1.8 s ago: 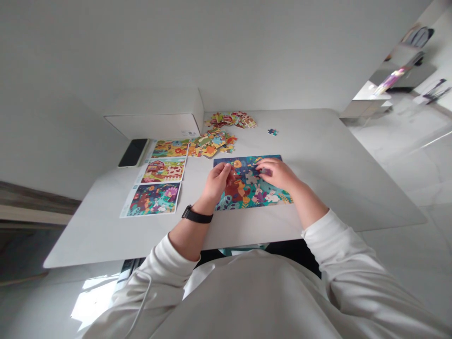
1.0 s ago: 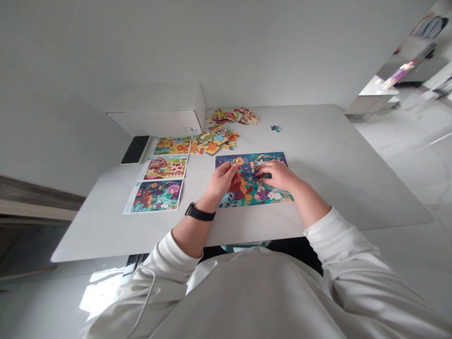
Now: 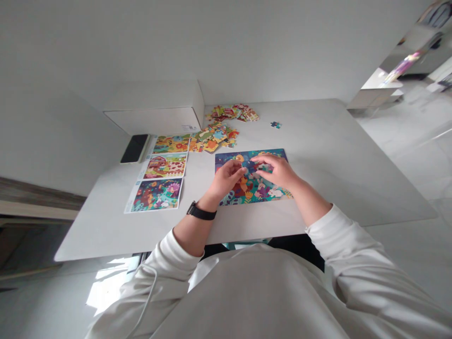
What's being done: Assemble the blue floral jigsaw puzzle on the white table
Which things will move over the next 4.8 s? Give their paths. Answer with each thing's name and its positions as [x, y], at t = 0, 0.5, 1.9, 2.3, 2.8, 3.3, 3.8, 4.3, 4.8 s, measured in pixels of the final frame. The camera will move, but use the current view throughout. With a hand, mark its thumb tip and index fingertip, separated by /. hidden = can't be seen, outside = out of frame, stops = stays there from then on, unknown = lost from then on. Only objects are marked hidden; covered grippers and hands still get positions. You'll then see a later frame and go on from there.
left hand: [248, 169]/[243, 168] [247, 168]/[239, 171] [242, 174]/[245, 171] [246, 181]/[251, 178] [250, 185]/[254, 179] [249, 184]/[253, 179] [252, 188]/[255, 179] [256, 192]/[257, 179] [243, 170]/[244, 166]
right hand: [257, 172]/[251, 163] [262, 165]/[257, 156] [259, 176]/[255, 174] [259, 177]/[254, 175] [264, 172]/[259, 172] [263, 174]/[259, 176] [260, 177]/[261, 180] [278, 160]/[275, 160] [285, 151]/[286, 147]

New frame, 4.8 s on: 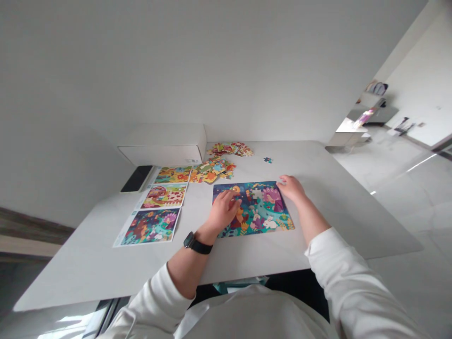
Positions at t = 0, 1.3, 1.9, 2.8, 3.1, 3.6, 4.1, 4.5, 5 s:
blue and teal puzzle piece: [268, 160] [273, 167] [262, 186] [269, 176] [263, 180] [252, 188] [254, 196] stops
left hand: [240, 201]/[241, 197] [234, 195]/[236, 195] [242, 184]/[239, 182] [252, 194]/[248, 193] [253, 194]/[248, 193] [252, 195]/[246, 195] [255, 197]/[250, 197] [245, 195]/[245, 189] [253, 207]/[256, 199]
right hand: [278, 183]/[278, 179] [274, 171]/[280, 169] [261, 187]/[264, 183] [270, 179]/[275, 179] [266, 184]/[270, 184] [259, 192]/[260, 186] [259, 197]/[253, 193] [265, 193]/[259, 190] [262, 197]/[256, 195]

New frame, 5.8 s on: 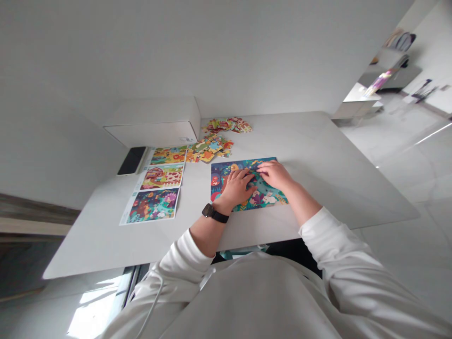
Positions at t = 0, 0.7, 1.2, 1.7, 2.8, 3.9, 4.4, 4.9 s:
blue floral jigsaw puzzle: [249, 185] [249, 185] [249, 185] [249, 185] [256, 182] [288, 132] [288, 126] [290, 125]
left hand: [255, 187]/[255, 176] [255, 186]/[256, 176] [256, 184]/[255, 169] [241, 178]/[237, 166] [231, 207]/[235, 193] [270, 150]/[271, 145] [271, 142]/[272, 139] [272, 150]/[275, 146]
right hand: [261, 173]/[255, 173] [259, 174]/[254, 174] [256, 175]/[252, 166] [255, 171]/[261, 160] [276, 201]/[272, 187] [306, 147]/[306, 143] [305, 140]/[306, 137] [291, 143]/[290, 137]

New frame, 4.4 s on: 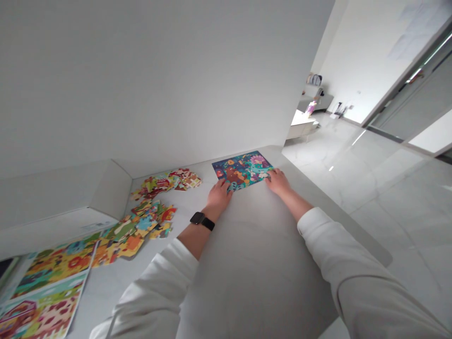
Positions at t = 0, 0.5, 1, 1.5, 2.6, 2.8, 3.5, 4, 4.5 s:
pile of yellow puzzle pieces: [136, 231] [136, 231] [136, 231] [136, 231] [152, 227] [158, 225] [188, 215] [180, 212] [197, 206]
left hand: [230, 191]/[231, 186] [229, 209]/[232, 202] [252, 329]/[241, 312] unknown
right hand: [266, 179]/[266, 174] [251, 187]/[249, 180] [199, 211]/[197, 203] [187, 201]/[190, 189] [139, 223]/[139, 213] [151, 222]/[147, 212] [205, 212]/[200, 203] [194, 226]/[189, 210] [219, 213]/[211, 201]

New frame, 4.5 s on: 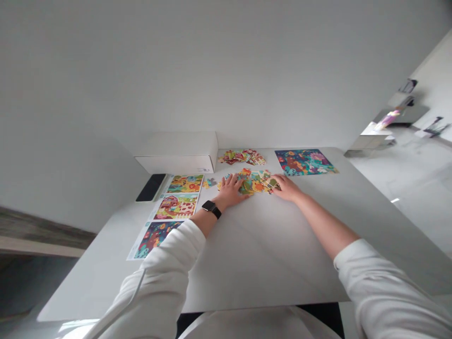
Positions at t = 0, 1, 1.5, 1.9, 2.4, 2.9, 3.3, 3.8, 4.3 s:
left hand: [247, 194]/[243, 179] [233, 179]/[231, 172] [231, 163]/[232, 167] [226, 167]/[229, 175] [229, 186]/[229, 182] [220, 193]/[218, 185] [223, 196]/[222, 189] [220, 195]/[213, 181] [218, 193]/[216, 192]
right hand: [273, 189]/[268, 178] [244, 181]/[240, 181] [211, 267]/[225, 266] outside/[221, 331] [288, 183]/[284, 178] [289, 187]/[291, 181] [278, 194]/[277, 195] [275, 196]/[271, 193] [275, 196]/[272, 193]

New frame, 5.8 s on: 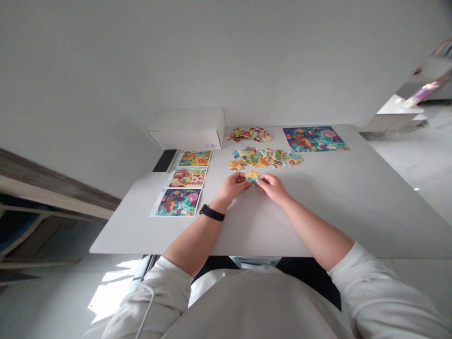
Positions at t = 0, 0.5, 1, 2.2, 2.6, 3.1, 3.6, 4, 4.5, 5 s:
yellow and blue puzzle piece: [254, 177] [253, 179] [251, 179] [239, 185] [239, 186] [240, 186] [240, 186] [240, 186] [240, 186] hidden
yellow patterned puzzle piece: [246, 176] [245, 180] [244, 180] [233, 185] [234, 183] hidden hidden hidden hidden hidden
orange and yellow puzzle piece: hidden hidden hidden hidden hidden hidden hidden [264, 161] [261, 163] [256, 178]
left hand: [254, 181]/[247, 179] [250, 174]/[244, 179] [247, 174]/[241, 177] [237, 189]/[239, 184] [235, 182]/[238, 178] [238, 179]/[240, 174] [238, 177]/[238, 167] [236, 172]/[237, 166] [236, 169]/[238, 167] [255, 180]/[250, 181]
right hand: [254, 180]/[259, 185] [254, 180]/[255, 185] [255, 183]/[255, 175] [246, 202]/[237, 193] [248, 196]/[240, 189] [263, 182]/[262, 176] [263, 166]/[261, 161] [262, 165]/[262, 160] [265, 162]/[264, 166] [259, 180]/[263, 179]

